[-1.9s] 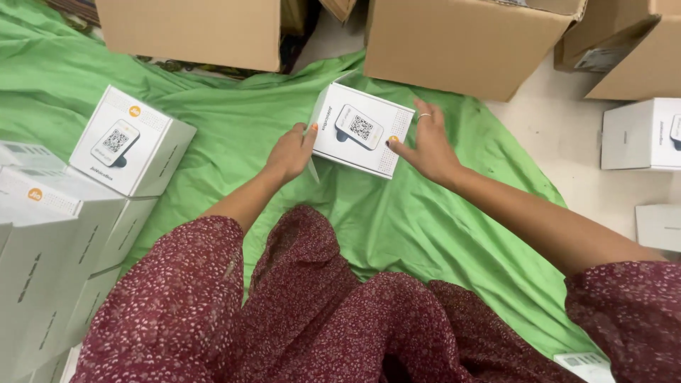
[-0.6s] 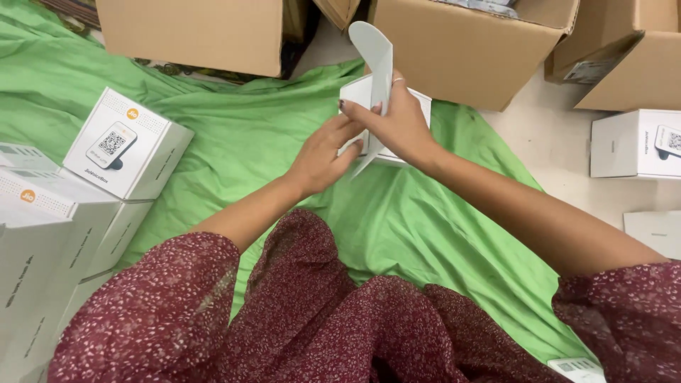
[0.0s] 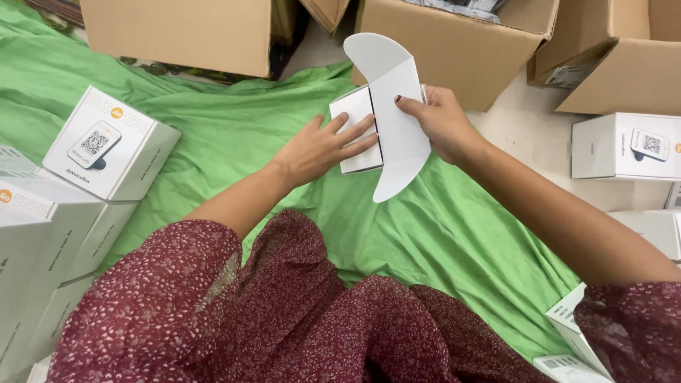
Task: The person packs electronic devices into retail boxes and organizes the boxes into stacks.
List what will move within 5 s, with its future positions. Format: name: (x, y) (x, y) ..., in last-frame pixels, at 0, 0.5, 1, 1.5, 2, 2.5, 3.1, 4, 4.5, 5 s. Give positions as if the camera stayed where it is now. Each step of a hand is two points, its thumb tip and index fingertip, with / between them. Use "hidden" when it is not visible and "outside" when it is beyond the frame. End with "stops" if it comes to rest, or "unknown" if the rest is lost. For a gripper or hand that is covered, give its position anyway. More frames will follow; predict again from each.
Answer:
white JioVoiceBox retail box: (375, 128) (374, 125) (357, 131) (356, 132) (351, 130) (358, 121) (355, 69) stops
left hand: (336, 149)/(376, 134) (345, 141)/(347, 123) (330, 162)/(363, 158) (341, 161)/(356, 145) (351, 154)/(348, 140) (352, 144)/(351, 130) (371, 38)/(370, 34) outside unknown
right hand: (399, 100)/(389, 102) (428, 93)/(417, 90) (412, 89)/(402, 88) (580, 105)/(622, 78) (395, 154)/(404, 130) (398, 146)/(405, 132) (440, 64)/(451, 39) outside outside outside

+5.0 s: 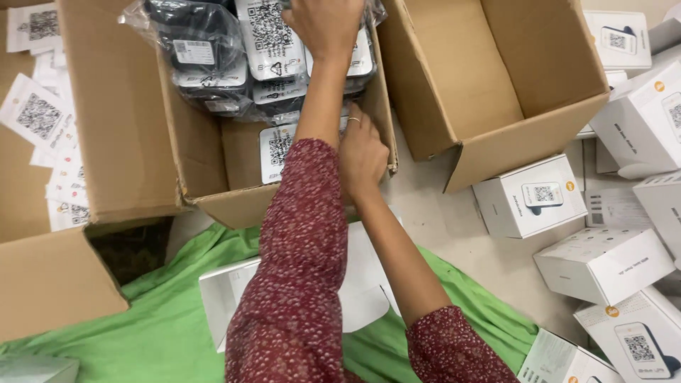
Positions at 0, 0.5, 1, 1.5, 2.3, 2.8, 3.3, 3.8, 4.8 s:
plastic-wrapped QR code device: hidden (253, 183) (299, 319) (276, 325) (255, 350) (265, 316) (286, 302) (284, 310) (285, 308)
right hand: (343, 134)/(360, 116) (367, 157)/(334, 145) (294, 289)/(288, 275) (248, 315)/(279, 268) outside/(201, 338) (259, 314)/(267, 290) (315, 297)/(315, 288) (297, 345)/(300, 300) (158, 265)/(137, 238)

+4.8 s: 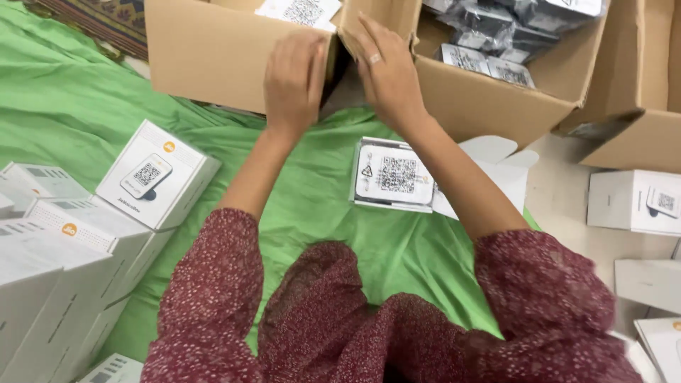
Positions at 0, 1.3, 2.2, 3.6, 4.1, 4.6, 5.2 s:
white JioVoiceBox retail box: (396, 177) (396, 177) (396, 177) (375, 169) (391, 169) (395, 149) (394, 153)
white QR code card: hidden outside (383, 144) (398, 176) (398, 176) hidden hidden
left hand: (323, 59)/(325, 46) (320, 1)/outside (365, 126)/(362, 109) (475, 223)/(479, 213) (414, 211)/(400, 198) (420, 209)/(374, 179) (386, 193)/(353, 151)
right hand: (355, 68)/(357, 35) (307, 71)/(324, 55) (423, 143)/(427, 118) (538, 176)/(549, 162) (514, 142)/(483, 139) (450, 156)/(439, 150) (427, 175)/(425, 164)

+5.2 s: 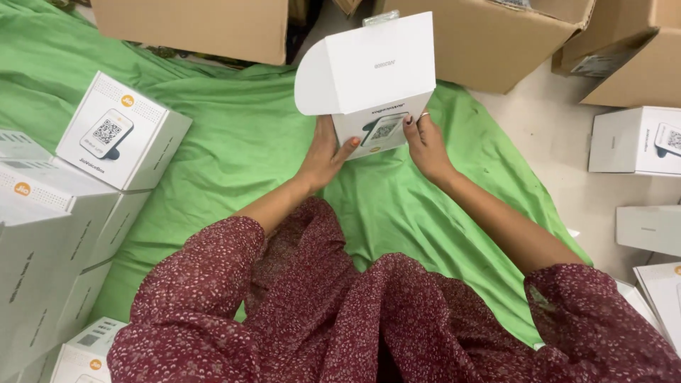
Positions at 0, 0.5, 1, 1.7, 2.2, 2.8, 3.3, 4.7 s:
white JioVoiceBox retail box: (375, 96) (361, 100) (359, 126) (354, 128) (366, 126) (365, 125) (364, 133) (365, 124)
left hand: (362, 136)/(328, 94) (333, 116)/(323, 100) (331, 137)/(325, 118) (335, 116)/(321, 93) (351, 130)/(308, 78) (333, 127)/(317, 88) (338, 139)/(328, 92) (361, 150)/(354, 87)
right hand: (407, 115)/(408, 104) (396, 111)/(398, 92) (390, 140)/(386, 124) (375, 108)/(395, 89) (431, 113)/(412, 91) (408, 131)/(399, 116) (402, 137)/(408, 98) (363, 144)/(377, 83)

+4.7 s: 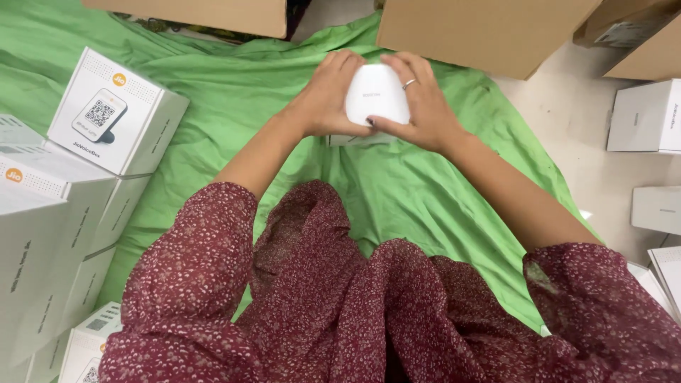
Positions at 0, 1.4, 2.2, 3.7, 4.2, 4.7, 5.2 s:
white JioVoiceBox retail box: (375, 103) (50, 106) stops
white JioVoiceBox retail box: (668, 271) (668, 271) (668, 271) outside outside (387, 93) (374, 83)
left hand: (370, 132)/(364, 63) (90, 113)/(124, 107) outside outside outside (342, 113)/(310, 71) (317, 22)/(327, 18)
right hand: (373, 126)/(389, 59) (106, 94)/(69, 32) outside outside outside (451, 88)/(433, 95) (428, 56)/(411, 65)

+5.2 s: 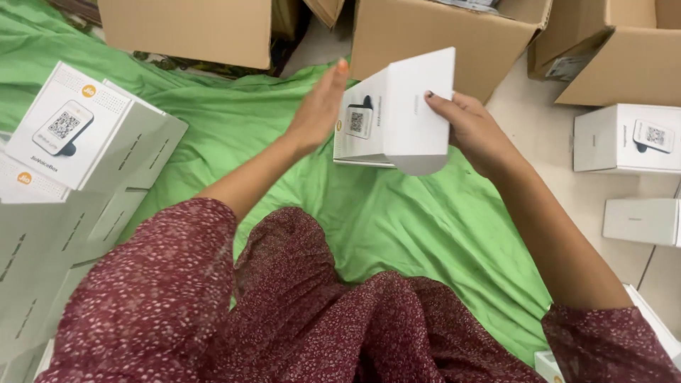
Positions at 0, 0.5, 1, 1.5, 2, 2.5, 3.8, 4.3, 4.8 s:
left hand: (341, 68)/(341, 65) (298, 53)/(281, 25) (332, 166)/(352, 122) (339, 164)/(349, 127) (394, 70)/(380, 41) outside (380, 147)/(390, 157) (390, 139)/(364, 110) (385, 153)/(380, 113)
right hand: (434, 94)/(417, 102) (342, 126)/(334, 112) (364, 148)/(392, 121) (365, 146)/(384, 119) (415, 86)/(428, 58) outside/(492, 17) (383, 119)/(397, 111) (379, 122)/(392, 111) (389, 140)/(407, 100)

